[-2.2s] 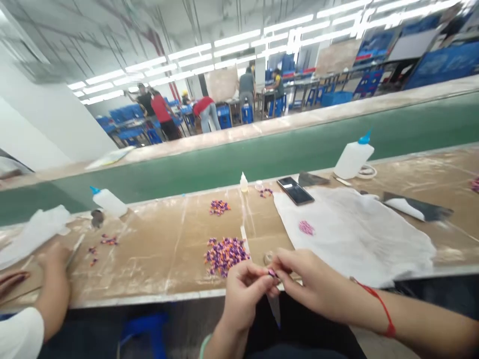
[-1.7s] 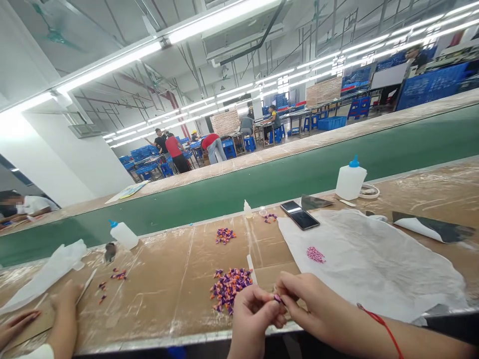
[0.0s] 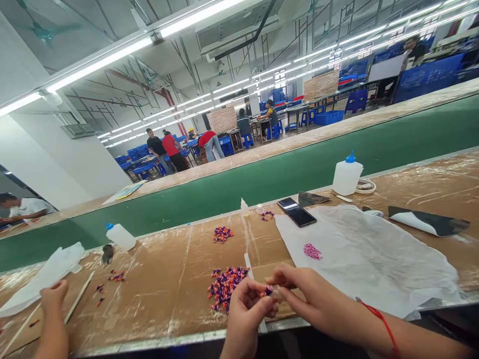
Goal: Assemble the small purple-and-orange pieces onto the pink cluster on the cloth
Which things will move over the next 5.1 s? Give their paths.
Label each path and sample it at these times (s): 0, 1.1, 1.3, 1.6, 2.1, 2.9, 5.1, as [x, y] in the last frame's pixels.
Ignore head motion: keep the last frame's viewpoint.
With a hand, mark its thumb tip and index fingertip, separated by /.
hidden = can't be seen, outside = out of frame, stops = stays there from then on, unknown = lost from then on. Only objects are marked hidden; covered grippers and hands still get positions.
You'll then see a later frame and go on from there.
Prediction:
small purple-and-orange piece: [269, 290] [215, 281] hidden hidden hidden hidden hidden
left hand: [271, 296]/[263, 296] [216, 284]/[217, 283] [213, 272]/[212, 269] [212, 242]/[209, 240] [218, 236]/[214, 235] [233, 270]/[225, 269] [262, 287]/[268, 294]

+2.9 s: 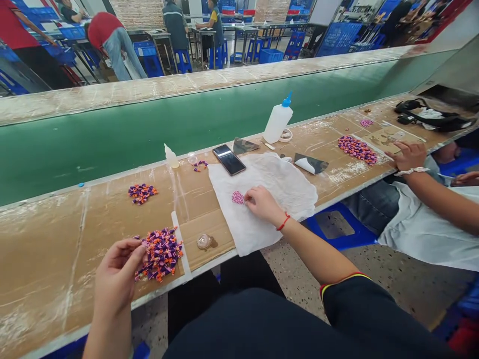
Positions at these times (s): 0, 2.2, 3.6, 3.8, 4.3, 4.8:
small purple-and-orange piece: [144, 242] hidden [191, 278] [192, 276] [183, 274] [169, 273]
left hand: [147, 246]/[137, 246] [172, 283]/[187, 269] [195, 267]/[191, 277] [192, 270]/[189, 281] [184, 266]/[183, 269] [173, 276]/[171, 275]
right hand: [247, 201]/[246, 203] [189, 260]/[188, 264] [199, 262]/[198, 272] [197, 264]/[201, 270] [195, 260]/[199, 268] [206, 239]/[210, 241]

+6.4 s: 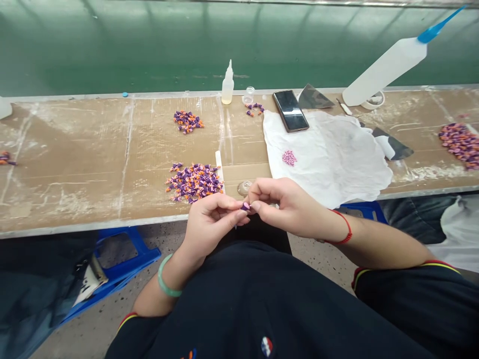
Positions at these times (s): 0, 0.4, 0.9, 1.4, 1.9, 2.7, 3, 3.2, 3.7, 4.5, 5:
small purple-and-orange piece: [245, 206] [246, 206] [244, 206] [227, 192] hidden hidden hidden hidden hidden hidden hidden
small purple-and-orange piece: hidden hidden hidden hidden hidden [178, 144] [188, 166] [201, 178] [213, 189] [228, 198] hidden
left hand: [251, 214]/[242, 211] [250, 211]/[241, 209] [248, 213]/[241, 212] [221, 192]/[225, 193] [178, 135]/[179, 133] [181, 146]/[179, 146] [193, 171]/[185, 169] [202, 180]/[194, 178] [213, 191]/[210, 190] [228, 197]/[228, 199] [282, 189]/[279, 197]
right hand: [254, 206]/[256, 212] [254, 206]/[257, 214] [253, 205]/[255, 216] [279, 182]/[271, 182] [287, 174]/[281, 175] [309, 164]/[305, 166] [298, 167]/[295, 168] [299, 167]/[296, 169] [297, 168]/[293, 170] [295, 170]/[294, 175] [287, 184]/[287, 194]

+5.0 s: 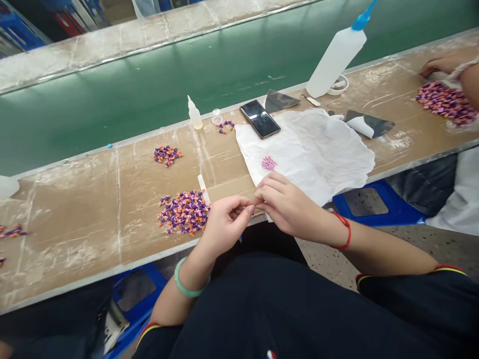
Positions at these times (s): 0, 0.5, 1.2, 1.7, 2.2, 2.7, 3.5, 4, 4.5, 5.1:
tiny pink bead: hidden hidden hidden hidden hidden [232, 201] [218, 214] [218, 230] stops
left hand: [255, 207]/[256, 214] [250, 215]/[251, 220] [262, 222]/[246, 226] [250, 223]/[250, 229] [244, 218]/[242, 224] [213, 230]/[210, 229] [205, 235]/[204, 231] [216, 240]/[212, 237] [221, 241]/[217, 237] [218, 237]/[214, 235]
right hand: [260, 200]/[261, 211] [261, 209]/[262, 219] [266, 220]/[263, 228] [262, 218]/[263, 224] [254, 217]/[258, 221] [238, 203]/[242, 207] [220, 215]/[226, 216] [220, 235]/[225, 233] [224, 234]/[229, 236] [224, 229]/[228, 234]

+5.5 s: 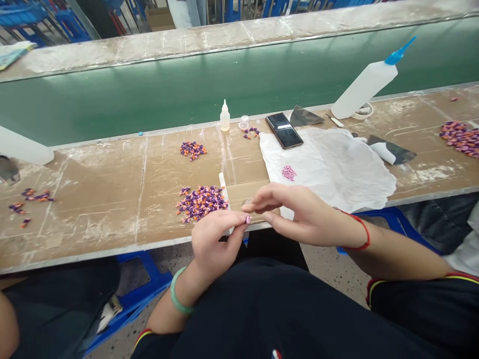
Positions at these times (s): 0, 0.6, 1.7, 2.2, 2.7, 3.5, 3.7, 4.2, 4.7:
small purple-and-orange piece: hidden hidden [222, 187] [241, 209] [275, 204] [268, 207] [267, 207] stops
left hand: [245, 220]/[251, 223] [194, 179]/[194, 179] [224, 191]/[217, 191] [240, 210]/[240, 210] [277, 201]/[277, 207] [281, 200]/[262, 210] [277, 199]/[256, 210] [263, 203]/[257, 212] [265, 203]/[258, 211]
right hand: [264, 214]/[255, 214] [283, 186]/[278, 189] [299, 182]/[297, 182] [295, 180]/[294, 183] [286, 195]/[284, 203] [270, 201]/[271, 206] [268, 205]/[268, 208] stops

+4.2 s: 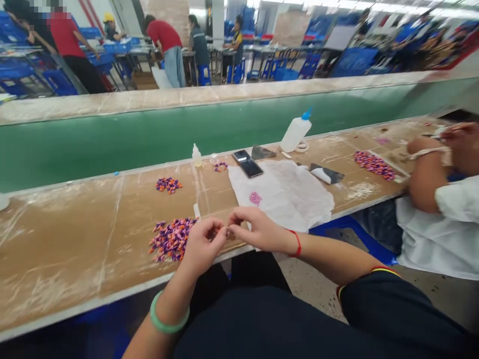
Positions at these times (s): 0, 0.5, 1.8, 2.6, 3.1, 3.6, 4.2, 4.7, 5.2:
small purple-and-orange piece: [230, 234] [227, 234] [203, 248] [211, 248] [210, 246] [211, 249] hidden hidden hidden
left hand: [227, 230]/[223, 239] [228, 230]/[224, 238] [204, 253]/[201, 251] [212, 253]/[210, 251] [212, 250]/[209, 250] [212, 252]/[211, 253] [172, 216]/[173, 215] [170, 196]/[170, 190] [169, 201]/[164, 200]
right hand: [229, 230]/[234, 233] [231, 231]/[235, 236] [213, 240]/[221, 242] [218, 248]/[223, 251] [218, 247]/[222, 250] [220, 241]/[215, 245] [251, 209]/[256, 213] [257, 206]/[260, 212] [267, 201]/[268, 205]

